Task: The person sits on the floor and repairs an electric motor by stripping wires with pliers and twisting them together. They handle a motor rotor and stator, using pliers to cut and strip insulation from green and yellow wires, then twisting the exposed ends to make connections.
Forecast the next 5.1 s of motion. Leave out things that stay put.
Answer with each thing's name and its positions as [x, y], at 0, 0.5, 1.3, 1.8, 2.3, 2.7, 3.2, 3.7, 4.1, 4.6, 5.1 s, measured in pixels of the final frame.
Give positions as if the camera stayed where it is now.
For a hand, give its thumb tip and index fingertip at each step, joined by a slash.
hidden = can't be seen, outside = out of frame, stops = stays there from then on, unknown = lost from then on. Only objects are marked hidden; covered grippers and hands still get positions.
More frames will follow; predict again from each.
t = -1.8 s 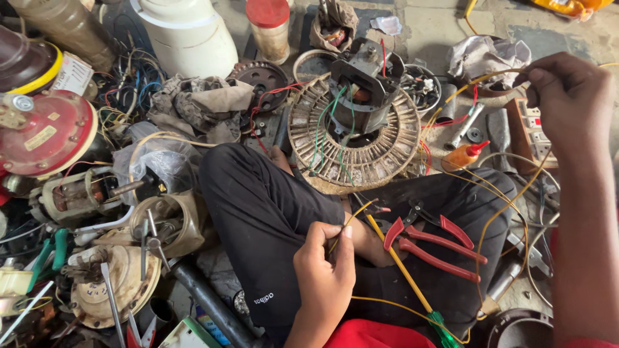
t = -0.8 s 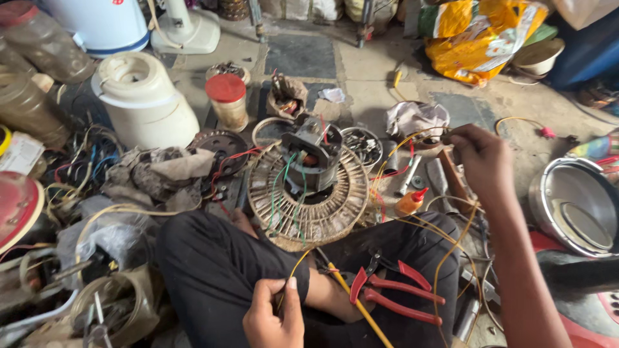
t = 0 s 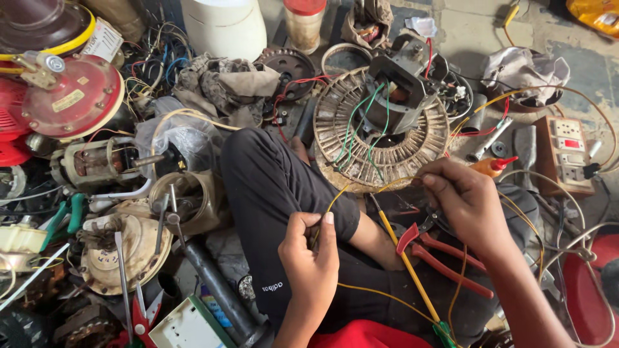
yellow test wire: [322, 221] [314, 216] [318, 211] [316, 207] [316, 204] [309, 202] [308, 198] [304, 193] stops
yellow test wire: [422, 178] [447, 174] [437, 175] [438, 176] [439, 176] [438, 174] [437, 176] [443, 177] [457, 173] [458, 166] [383, 168]
left hand: [330, 216]/[322, 226] [321, 211]/[315, 223] [323, 207]/[317, 215] [322, 199]/[317, 205] [320, 199]/[316, 205] [314, 198]/[310, 209] [313, 191]/[309, 198] stops
right hand: [429, 179]/[422, 180] [456, 175]/[446, 177] [444, 180]/[436, 180] [447, 180]/[440, 181] [447, 179]/[439, 181] [448, 177]/[440, 178] [446, 178]/[439, 179] [454, 180]/[446, 180] [470, 176]/[461, 178] [472, 173]/[464, 169] [388, 168]/[384, 174]

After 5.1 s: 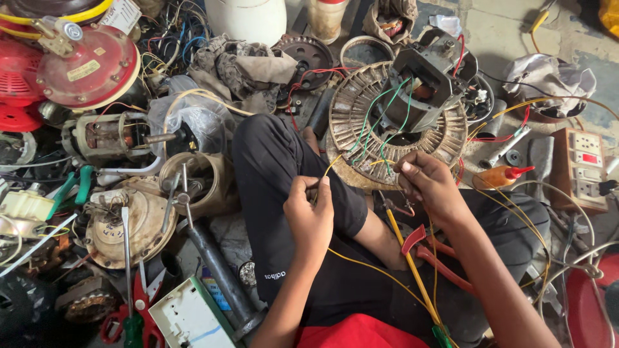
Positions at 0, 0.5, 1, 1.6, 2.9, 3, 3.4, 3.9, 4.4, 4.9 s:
yellow test wire: [321, 182] [322, 181] [319, 182] [313, 182] [480, 222] [510, 229] [549, 222] [536, 199] [527, 192] hidden
yellow test wire: [399, 164] [394, 164] [395, 164] [420, 168] [509, 235] [509, 236] [551, 226] [515, 207] [511, 199] hidden
left hand: [326, 178]/[320, 184] [325, 178]/[320, 185] [324, 179]/[319, 186] [317, 178]/[311, 186] [473, 231]/[476, 233] [502, 235]/[505, 236] [546, 224]/[549, 228] [537, 199]/[542, 210] [533, 189]/[539, 200] outside
right hand: [404, 164]/[399, 170] [399, 164]/[397, 170] [401, 165]/[399, 169] [428, 171]/[423, 175] [526, 250]/[528, 251] [530, 249]/[534, 252] [573, 259]/[590, 239] [605, 199]/outside [600, 197]/[608, 206] [533, 230]/[515, 222]

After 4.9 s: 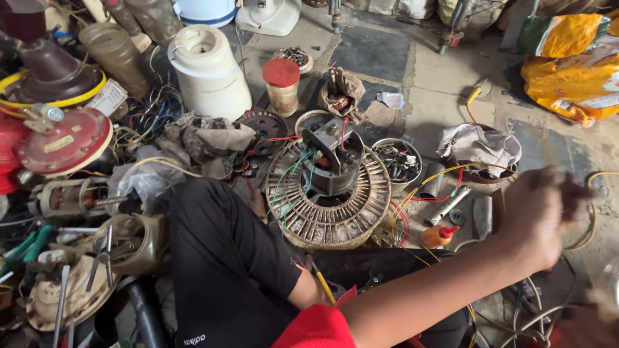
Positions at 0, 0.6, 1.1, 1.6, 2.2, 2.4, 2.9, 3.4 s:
left hand: [563, 172]/[569, 175] outside [347, 286]/[359, 269] [357, 295]/[360, 278] [344, 287]/[348, 281] [344, 287]/[348, 281] [347, 292]/[352, 282] [348, 295]/[354, 277]
right hand: [471, 290]/[458, 281] [569, 224]/[568, 217] [547, 240]/[551, 236] [450, 230]/[441, 223] [367, 313]/[399, 278] [368, 313]/[401, 277] [381, 305]/[398, 277] [385, 305]/[400, 277]

